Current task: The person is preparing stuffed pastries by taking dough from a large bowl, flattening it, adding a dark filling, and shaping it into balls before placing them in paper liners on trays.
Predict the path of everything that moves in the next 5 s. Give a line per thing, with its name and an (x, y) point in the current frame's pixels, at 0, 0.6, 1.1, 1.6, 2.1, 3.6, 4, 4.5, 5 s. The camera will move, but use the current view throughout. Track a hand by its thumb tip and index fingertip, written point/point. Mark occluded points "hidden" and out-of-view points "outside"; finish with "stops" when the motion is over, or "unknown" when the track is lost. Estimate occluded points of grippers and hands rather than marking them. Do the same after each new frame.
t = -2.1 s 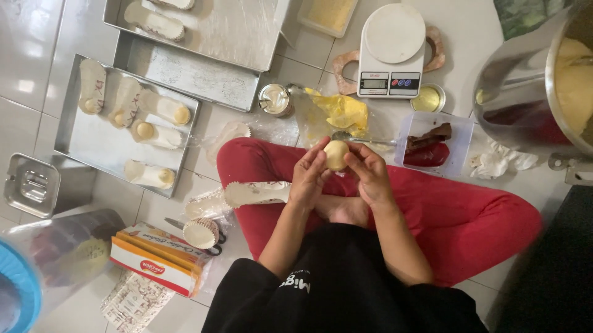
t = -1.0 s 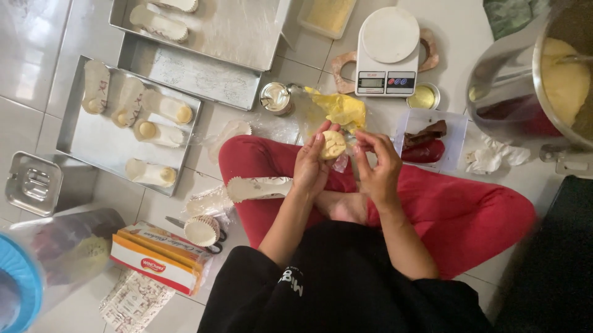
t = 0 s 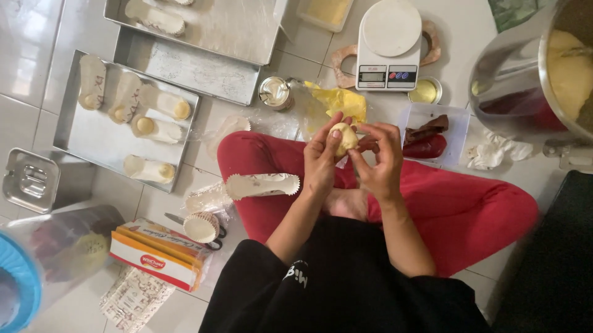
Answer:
small yellow dough ball: (344, 139) (336, 144) (336, 148) (330, 141) (333, 151) (340, 148) (360, 112) (401, 20) (402, 23)
left hand: (337, 134)/(336, 114) (332, 143)/(332, 116) (335, 145)/(336, 123) (325, 137)/(323, 118) (330, 145)/(334, 127) (331, 148)/(333, 125) (315, 142)/(294, 114) (310, 135)/(309, 115) (307, 129)/(307, 114)
right hand: (349, 145)/(360, 123) (348, 149)/(346, 141) (348, 146)/(350, 137) (335, 150)/(338, 129) (335, 154)/(335, 140) (340, 150)/(341, 130) (366, 110)/(364, 97) (408, 26)/(411, 0) (412, 18)/(420, 7)

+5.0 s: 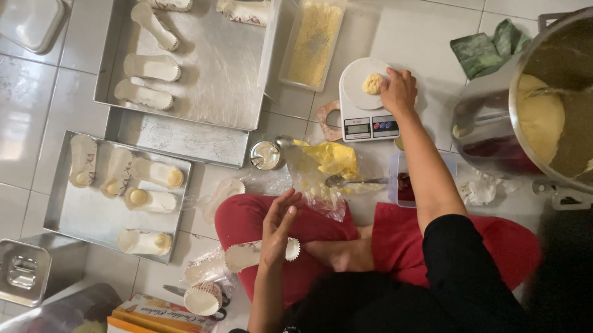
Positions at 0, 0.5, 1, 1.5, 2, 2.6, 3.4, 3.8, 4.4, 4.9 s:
small yellow dough ball: (373, 84) (373, 84) (343, 112) (319, 209) (325, 228) (322, 222) (315, 224) (314, 225) (315, 227) (313, 234)
left hand: (294, 207)/(293, 189) (296, 205)/(295, 188) (300, 202)/(307, 190) (316, 212)/(313, 194) (319, 233)/(324, 215) (311, 216)/(318, 198) (293, 222)/(313, 201) (305, 217)/(312, 206) (308, 220)/(313, 204) (312, 227)/(314, 208)
right hand: (382, 80)/(387, 70) (376, 79)/(390, 69) (349, 109)/(359, 86) (327, 218)/(324, 204) (333, 228)/(331, 222) (328, 231)/(325, 214) (327, 230)/(323, 212) (316, 234)/(320, 211) (321, 230)/(317, 223) (325, 237)/(319, 222)

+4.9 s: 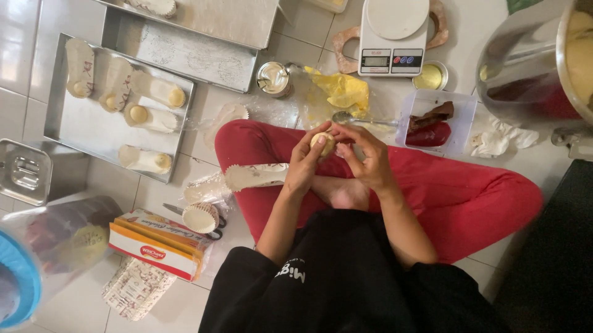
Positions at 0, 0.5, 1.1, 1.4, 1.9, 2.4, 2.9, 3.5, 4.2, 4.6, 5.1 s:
small yellow dough ball: (322, 144) (324, 155) (332, 178) (332, 178) (330, 159) (332, 132) (326, 126) (321, 125) (323, 122) (307, 117) (278, 110)
left hand: (322, 138)/(326, 122) (310, 154)/(322, 138) (324, 189)/(330, 158) (329, 185)/(335, 160) (328, 157)/(335, 142) (325, 128)/(334, 112) (330, 120)/(332, 109) (325, 119)/(325, 106) (319, 113)/(324, 102) (294, 106)/(305, 95) (259, 106)/(269, 91)
right hand: (336, 143)/(332, 126) (331, 160)/(327, 152) (346, 190)/(352, 168) (338, 188)/(346, 174) (335, 161)/(344, 143) (437, 75)/(444, 61) (445, 66)/(446, 56) (436, 60)/(441, 64) (476, 47)/(481, 22) (454, 79)/(471, 57) (450, 79)/(471, 58)

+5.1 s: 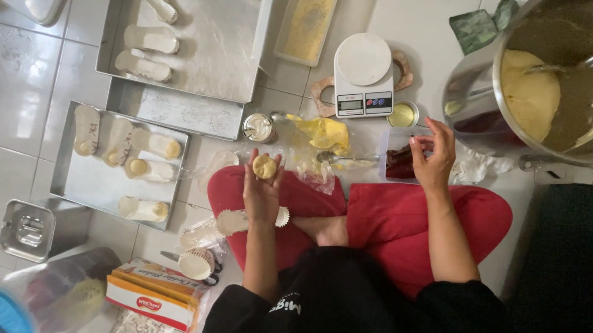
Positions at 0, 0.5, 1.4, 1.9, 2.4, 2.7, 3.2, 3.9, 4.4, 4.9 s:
small yellow dough ball: (264, 166) (257, 169) (265, 170) (335, 148) (373, 49) (368, 51) (371, 50) (348, 87) (321, 183) (324, 178)
left hand: (244, 168)/(254, 151) (233, 172)/(243, 155) (243, 170)/(253, 154) (317, 169)/(304, 150) (291, 167)/(294, 151) (289, 164)/(293, 150) (291, 163)/(294, 150) (300, 165)/(305, 155) (308, 172)/(319, 165) (310, 170)/(324, 162)
right hand: (413, 136)/(427, 118) (412, 137)/(425, 119) (412, 136)/(424, 120) (338, 152)/(336, 140) (378, 50)/(390, 22) (385, 47)/(399, 28) (372, 52)/(379, 43) (353, 85)/(355, 79) (400, 138)/(402, 125) (410, 168)/(411, 159)

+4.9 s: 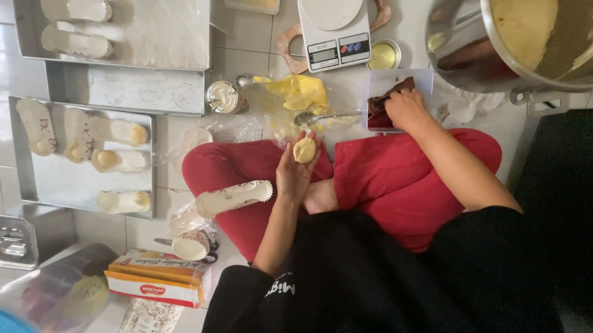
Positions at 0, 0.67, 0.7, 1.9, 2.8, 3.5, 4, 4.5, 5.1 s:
small yellow dough ball: (305, 150) (301, 152) (301, 152) (336, 120) stops
piping bag of chocolate filling: (391, 95) (381, 101) (381, 101) (363, 112) (361, 115) (360, 115) (361, 112) (391, 97) (381, 102)
left hand: (288, 144)/(302, 132) (290, 148)/(296, 135) (289, 148)/(296, 136) (329, 122)/(330, 105) (327, 131)/(328, 102) (325, 130)/(329, 103) (324, 129)/(330, 101) (318, 126)/(324, 99) (320, 126)/(328, 100)
right hand: (396, 119)/(396, 109) (396, 91)/(393, 89) (397, 91)/(395, 90) (360, 109)/(344, 106) (354, 113)/(350, 112) (352, 112)/(355, 114) (354, 109)/(359, 112) (399, 100)/(383, 93) (383, 98)/(369, 90)

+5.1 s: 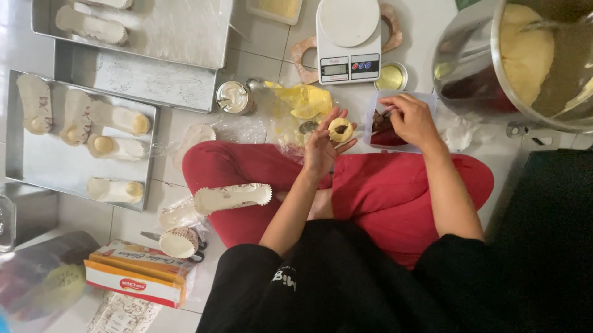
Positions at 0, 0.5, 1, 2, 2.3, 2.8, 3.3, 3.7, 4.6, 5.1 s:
left hand: (327, 132)/(337, 107) (314, 127)/(319, 107) (330, 133)/(323, 114) (320, 130)/(327, 131) (323, 131)/(331, 131) (328, 140)/(329, 125) (318, 131)/(327, 128) (318, 128)/(326, 128) (325, 145)/(328, 124) (327, 140)/(327, 124)
right hand: (392, 113)/(379, 103) (337, 134)/(332, 119) (347, 134)/(347, 113) (349, 136)/(348, 129) (355, 126)/(347, 126) (350, 135)/(344, 123) (342, 142)/(341, 119) (346, 135)/(341, 128) (344, 145)/(339, 118) (338, 142)/(339, 117)

